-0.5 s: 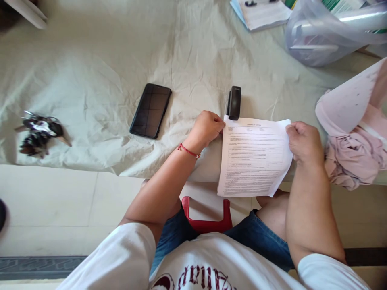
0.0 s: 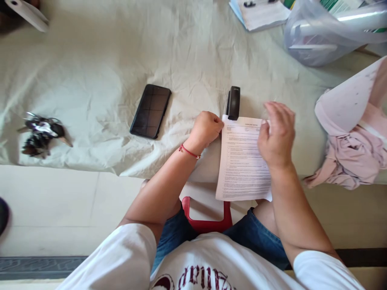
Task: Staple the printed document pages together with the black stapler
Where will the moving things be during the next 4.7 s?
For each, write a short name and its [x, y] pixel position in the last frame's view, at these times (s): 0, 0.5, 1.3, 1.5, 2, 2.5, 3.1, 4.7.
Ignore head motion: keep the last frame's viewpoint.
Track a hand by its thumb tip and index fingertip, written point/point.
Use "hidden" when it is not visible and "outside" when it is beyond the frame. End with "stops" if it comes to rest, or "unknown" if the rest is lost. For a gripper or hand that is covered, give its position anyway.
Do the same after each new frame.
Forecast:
printed document pages: [247, 160] [248, 165] [248, 165] [247, 165] [242, 162] [243, 143] [249, 140] [252, 148]
black stapler: [233, 103] [233, 102] [233, 103] [232, 102] [245, 108] [245, 108] hidden hidden
left hand: [220, 127]/[221, 129] [221, 127]/[221, 130] [224, 125]/[221, 130] [223, 126]/[222, 129] [227, 133]/[224, 134] [212, 109]/[206, 108] [202, 102]/[201, 106] unknown
right hand: [264, 123]/[259, 102] [243, 129]/[226, 109] [241, 130]/[226, 113] [243, 128]/[228, 108] [272, 120]/[266, 125] [282, 122]/[274, 117] [273, 126]/[269, 124] [273, 136]/[271, 135]

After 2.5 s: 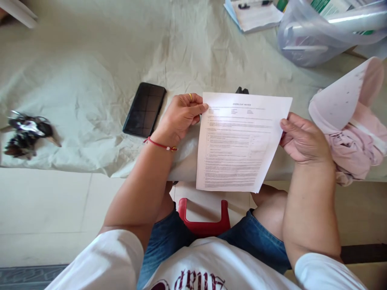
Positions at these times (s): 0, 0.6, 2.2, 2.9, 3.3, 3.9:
printed document pages: [239, 142] [245, 138] [248, 147] [248, 146] [248, 135] [253, 111]
black stapler: [242, 91] hidden hidden [207, 93] [208, 90] [209, 82]
left hand: [208, 108]/[202, 106] [197, 101]/[197, 105] unknown
right hand: [277, 120]/[269, 115] [268, 124]/[264, 123] [269, 135]/[267, 134] [270, 133]/[270, 131] [273, 127]/[273, 125] [279, 110]/[282, 104]

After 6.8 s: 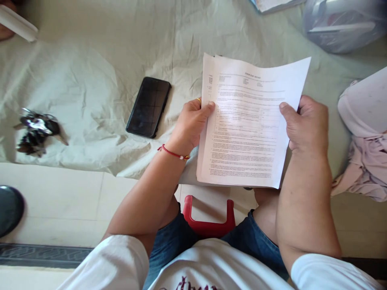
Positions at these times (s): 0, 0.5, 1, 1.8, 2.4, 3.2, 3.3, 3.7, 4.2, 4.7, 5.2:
right hand: [277, 105]/[278, 109] [279, 106]/[282, 106] [282, 104]/[286, 109] stops

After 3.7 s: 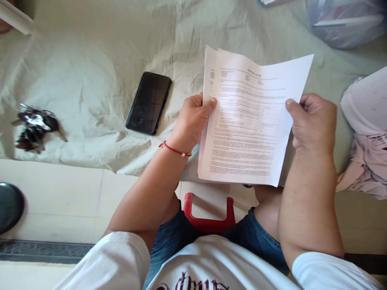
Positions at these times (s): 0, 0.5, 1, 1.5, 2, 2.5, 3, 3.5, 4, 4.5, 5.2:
right hand: [284, 103]/[288, 108] [285, 104]/[290, 108] [284, 104]/[289, 109] [283, 102]/[289, 109] [284, 102]/[290, 109] [285, 104]/[291, 108] [284, 103]/[288, 106] [288, 104]/[291, 100] [286, 105]/[289, 101] [281, 104]/[284, 104] [279, 106]/[284, 105]

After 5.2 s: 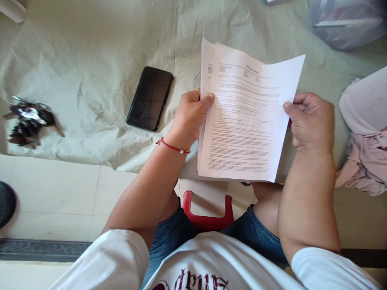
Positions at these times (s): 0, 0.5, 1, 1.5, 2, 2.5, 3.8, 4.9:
printed document pages: [244, 114] [254, 110] [265, 101] [266, 99] [265, 100] [263, 100] [260, 103] [258, 105]
right hand: [281, 105]/[285, 103] [296, 99]/[300, 97] [318, 87]/[317, 94] [319, 89]/[322, 93] [315, 96]/[320, 92] [313, 97]/[318, 92] [309, 97]/[314, 93] [304, 98]/[310, 93]

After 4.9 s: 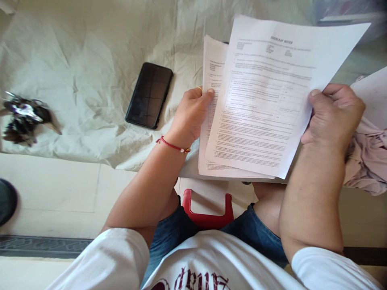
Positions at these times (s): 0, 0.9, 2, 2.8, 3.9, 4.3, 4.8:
printed document pages: [260, 103] [259, 103] [259, 104] [258, 105] [257, 107] [256, 107] [254, 110]
right hand: [308, 96]/[314, 91] [307, 93]/[313, 91] [305, 94]/[311, 91] [306, 96]/[311, 91] [303, 96]/[309, 93] [302, 99]/[308, 93] [299, 99]/[304, 95]

